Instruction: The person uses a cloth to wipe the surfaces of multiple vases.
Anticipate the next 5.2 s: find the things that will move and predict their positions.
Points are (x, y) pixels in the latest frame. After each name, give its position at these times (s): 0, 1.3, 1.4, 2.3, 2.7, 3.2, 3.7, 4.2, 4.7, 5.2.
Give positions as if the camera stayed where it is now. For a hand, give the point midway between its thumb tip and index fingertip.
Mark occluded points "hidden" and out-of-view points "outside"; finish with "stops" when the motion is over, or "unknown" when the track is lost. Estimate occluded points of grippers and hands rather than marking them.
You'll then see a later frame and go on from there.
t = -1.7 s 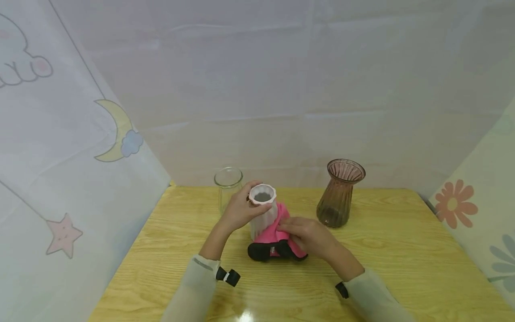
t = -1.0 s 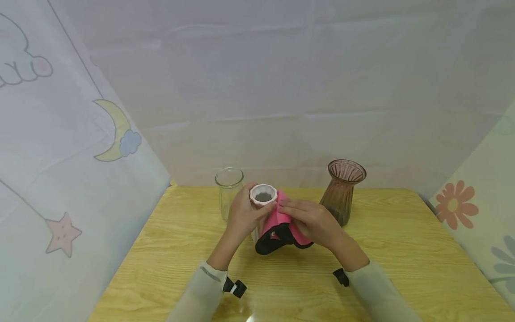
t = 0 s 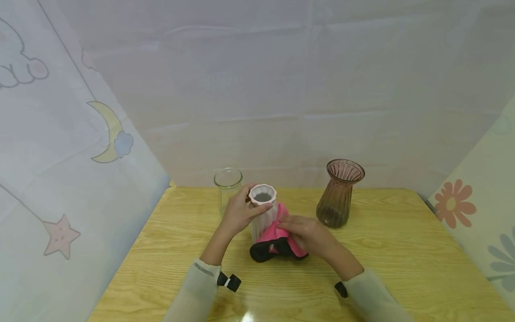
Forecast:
pink and black cloth: (278, 238) (278, 228) (278, 230) (279, 228) (277, 225) (277, 231) (278, 237) (279, 225) (277, 225) (277, 230)
right hand: (289, 230) (287, 219) (288, 222) (290, 216) (286, 215) (287, 222) (288, 229) (290, 214) (286, 215) (287, 222)

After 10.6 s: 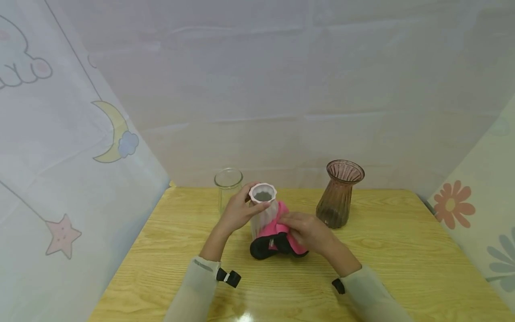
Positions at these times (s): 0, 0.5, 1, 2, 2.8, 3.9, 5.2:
pink and black cloth: (277, 234) (283, 233) (279, 226) (278, 238) (278, 225) (278, 234) (292, 227)
left hand: (271, 194) (270, 194) (270, 194) (270, 194) (271, 193) (271, 190) (275, 182)
right hand: (288, 226) (292, 221) (286, 214) (288, 225) (288, 212) (287, 223) (305, 216)

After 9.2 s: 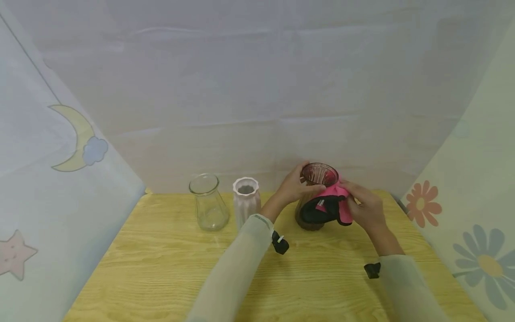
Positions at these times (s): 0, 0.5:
pink and black cloth: (329, 204) (322, 216)
right hand: (349, 188) (341, 198)

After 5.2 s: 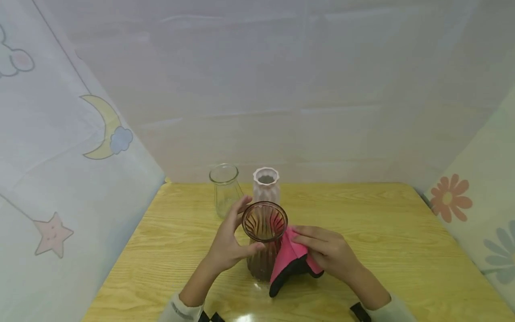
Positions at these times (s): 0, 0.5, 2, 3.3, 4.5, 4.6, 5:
pink and black cloth: (291, 259) (284, 256) (284, 245) (284, 264) (278, 262) (279, 263) (281, 266)
right hand: (304, 241) (299, 238) (301, 230) (292, 246) (287, 243) (287, 245) (289, 251)

